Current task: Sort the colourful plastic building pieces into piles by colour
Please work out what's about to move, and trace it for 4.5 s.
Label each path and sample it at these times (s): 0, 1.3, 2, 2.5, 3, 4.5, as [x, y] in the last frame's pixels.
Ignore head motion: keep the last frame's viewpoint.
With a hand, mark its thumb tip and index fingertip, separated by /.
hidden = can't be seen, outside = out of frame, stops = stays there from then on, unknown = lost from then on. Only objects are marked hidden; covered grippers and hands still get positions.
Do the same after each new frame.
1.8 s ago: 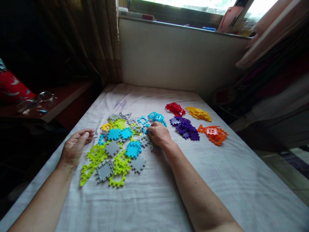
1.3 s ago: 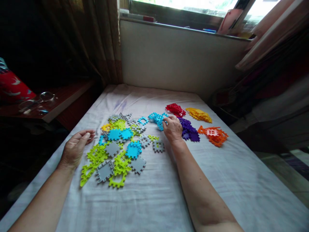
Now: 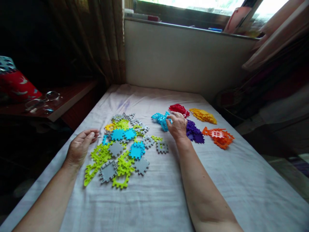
blue solid square piece: [130, 134] [151, 122] hidden hidden hidden hidden
blue solid square piece: [137, 150] [137, 150] [137, 150] [143, 132] [155, 120] hidden
blue window grid piece: hidden hidden hidden [138, 149] [138, 149] [156, 121]
left hand: [96, 133]/[97, 131] [97, 133]/[97, 131] [97, 133]/[97, 131] [97, 133]/[97, 131] [96, 133]/[97, 132] [106, 140]/[105, 136]
right hand: [166, 119]/[165, 118] [149, 127]/[149, 119] [142, 148]/[140, 139] [143, 137]/[141, 126] [152, 124]/[152, 121] [152, 124]/[151, 122]

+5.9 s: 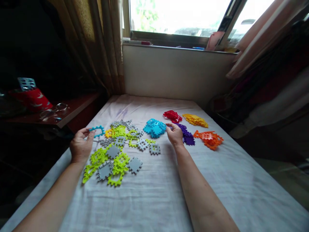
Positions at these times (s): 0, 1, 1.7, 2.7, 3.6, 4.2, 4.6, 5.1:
pile of blue pieces: [155, 128] [153, 126] [151, 112] [153, 116] stops
grey solid square piece: [105, 170] [105, 170] [105, 170] [105, 170] [116, 164] [108, 165] [129, 172] [166, 162]
grey window grid piece: [154, 149] [154, 149] [154, 149] hidden [150, 157] stops
pile of lime green pieces: [109, 159] [109, 159] [109, 159] [111, 163] [121, 171] [108, 189] stops
left hand: [96, 131]/[92, 129] [107, 129]/[106, 126] [103, 134]/[104, 133] [108, 153]/[104, 141] [122, 167]/[119, 152] [110, 159]/[111, 153] [123, 168]/[127, 159] [133, 174]/[135, 167]

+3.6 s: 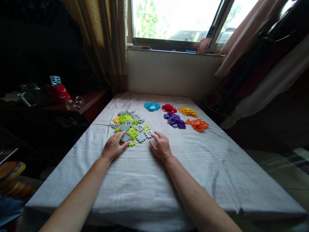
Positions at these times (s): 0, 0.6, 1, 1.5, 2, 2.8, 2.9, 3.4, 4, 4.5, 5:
grey solid square piece: [125, 138] [119, 137] [134, 140] [162, 138] [162, 138] [163, 138] [163, 138] [163, 138] hidden hidden hidden
grey window grid piece: [149, 135] [149, 134] [149, 134] [149, 134] [149, 134] [168, 130] [171, 132] [167, 136] [167, 136] hidden hidden
grey solid square piece: [141, 137] [141, 137] [141, 137] [141, 137] [141, 137] [141, 137] [141, 137] [141, 137] [141, 137] [162, 136] [162, 135]
left hand: [128, 141]/[126, 132] [120, 134]/[120, 131] [130, 138]/[133, 134] [137, 146]/[138, 142] [129, 143]/[131, 143] [127, 141]/[129, 141] [127, 140]/[129, 140] [127, 139]/[128, 139] [126, 139]/[127, 139] [125, 139]/[127, 139] [136, 135]/[136, 130]
right hand: [151, 141]/[150, 135] [146, 145]/[145, 137] [143, 143]/[142, 136] [165, 134]/[164, 132] [150, 138]/[151, 135] [165, 133]/[168, 131] [170, 134]/[172, 132] [167, 136]/[167, 135] [143, 142]/[144, 139] [162, 136]/[164, 134] [173, 130]/[171, 128]

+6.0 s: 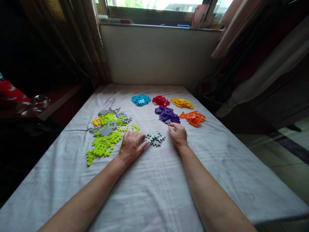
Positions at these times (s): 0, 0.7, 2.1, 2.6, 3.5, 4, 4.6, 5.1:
grey solid square piece: [106, 131] [107, 132] [157, 143] stops
grey open frame piece: [94, 130] hidden [94, 128] [94, 121] hidden hidden hidden hidden
grey toothed piece: hidden hidden [125, 120] [125, 120] [125, 120] [129, 121] [141, 123] [154, 131]
left hand: [147, 142]/[146, 138] [110, 132]/[106, 127] [96, 130]/[94, 127] [94, 123]/[93, 123] [125, 123]/[123, 118] [131, 124]/[127, 121] [141, 124]/[140, 122] [140, 130]/[142, 131]

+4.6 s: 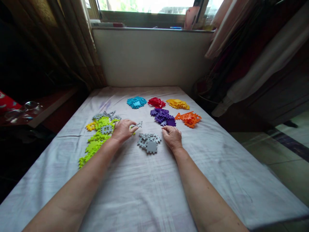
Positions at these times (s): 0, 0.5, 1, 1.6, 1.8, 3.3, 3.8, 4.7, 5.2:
grey toothed piece: [137, 126] [149, 134] hidden hidden hidden hidden hidden hidden hidden
grey window grid piece: [107, 130] [107, 130] [108, 131] [110, 131] [113, 126] [124, 125] [147, 131] hidden hidden
left hand: [136, 128]/[136, 126] [135, 133]/[138, 134] [113, 131]/[114, 130] [108, 135]/[105, 129] [113, 131]/[110, 126] [126, 129]/[122, 128] [149, 131]/[147, 128] [118, 123]/[116, 123] [123, 123]/[120, 118]

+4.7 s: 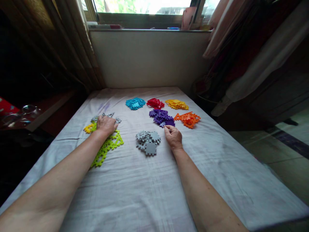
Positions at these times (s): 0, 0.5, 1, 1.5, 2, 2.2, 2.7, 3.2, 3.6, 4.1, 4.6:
grey window grid piece: [116, 121] [120, 122] [146, 137] stops
grey toothed square piece: [96, 119] [96, 119] [96, 119] [97, 119] [98, 118] [100, 117] [136, 138] [137, 142] stops
grey triangle piece: hidden hidden [109, 116] [109, 116] [109, 116] [109, 116] [109, 116] [112, 117] [114, 117] [131, 123] [147, 134]
left hand: [117, 125]/[115, 125] [122, 125]/[119, 120] [148, 141]/[147, 135] [101, 121]/[95, 120] [104, 119]/[97, 115] [104, 118]/[99, 115] [136, 146]/[138, 135] [118, 121]/[116, 115] [116, 121]/[112, 119] [132, 129]/[131, 124] [132, 126]/[131, 121]

